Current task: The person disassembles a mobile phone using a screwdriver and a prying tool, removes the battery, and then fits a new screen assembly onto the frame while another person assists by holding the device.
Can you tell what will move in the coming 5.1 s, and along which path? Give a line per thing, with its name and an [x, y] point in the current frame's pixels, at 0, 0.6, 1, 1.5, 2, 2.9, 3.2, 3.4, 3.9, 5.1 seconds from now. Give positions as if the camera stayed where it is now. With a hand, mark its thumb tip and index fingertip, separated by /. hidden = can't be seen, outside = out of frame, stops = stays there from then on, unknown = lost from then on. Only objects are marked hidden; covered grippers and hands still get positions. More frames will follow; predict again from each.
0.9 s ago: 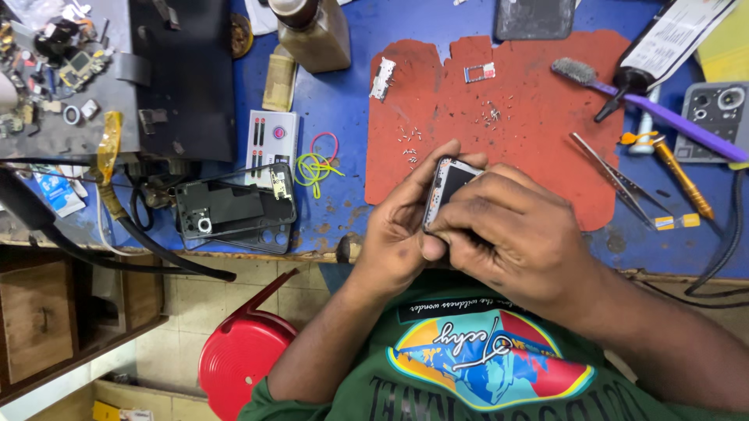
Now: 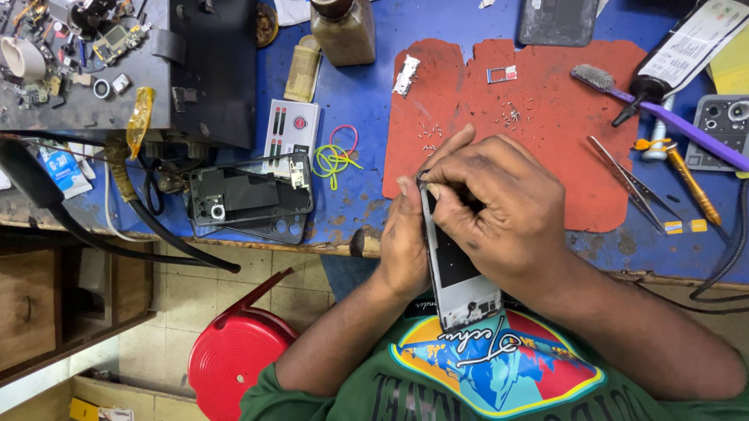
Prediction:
grey phone frame with black panel: [459, 251] [450, 249] [450, 240] [443, 213] [438, 191] [433, 182] [486, 190] [494, 181] [510, 190] [543, 173]
small thin prying blade: hidden hidden [424, 210] [410, 251] [401, 280] [517, 199] [569, 168] [540, 176] [525, 168] [545, 174]
left hand: [394, 175]/[463, 133] [396, 166]/[469, 138] [398, 152]/[472, 135] [388, 126]/[466, 127] [382, 102]/[464, 105] [370, 145]/[432, 93] [489, 269]/[461, 139] [492, 256]/[478, 139] [517, 259]/[510, 148] [562, 241]/[539, 113]
right hand: [435, 187]/[437, 172] [437, 199]/[438, 183] [438, 215]/[437, 201] [427, 247]/[425, 237] [419, 274]/[416, 265] [526, 198]/[531, 192] [587, 173]/[587, 156] [562, 177]/[555, 168] [537, 176]/[536, 158] [558, 183]/[558, 163]

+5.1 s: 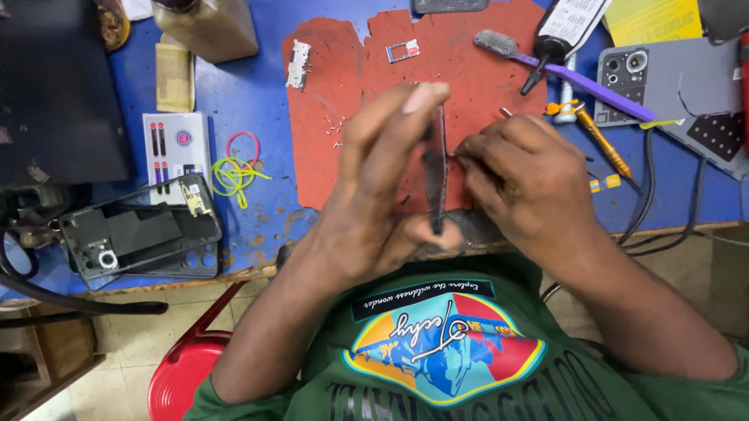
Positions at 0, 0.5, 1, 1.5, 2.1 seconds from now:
grey phone frame with black panel: [437, 170] [430, 208] [439, 199] [438, 210] [438, 209]
small thin prying blade: [454, 157] [449, 176] [451, 144] [449, 194] hidden
left hand: [469, 237]/[417, 105] [445, 304]/[432, 272] [446, 279]/[455, 295] [442, 292]/[446, 303] [438, 283]/[441, 291]
right hand: [468, 164]/[464, 144] [462, 184]/[460, 171] [466, 153]/[464, 142] [463, 203]/[462, 190] [459, 268]/[459, 250]

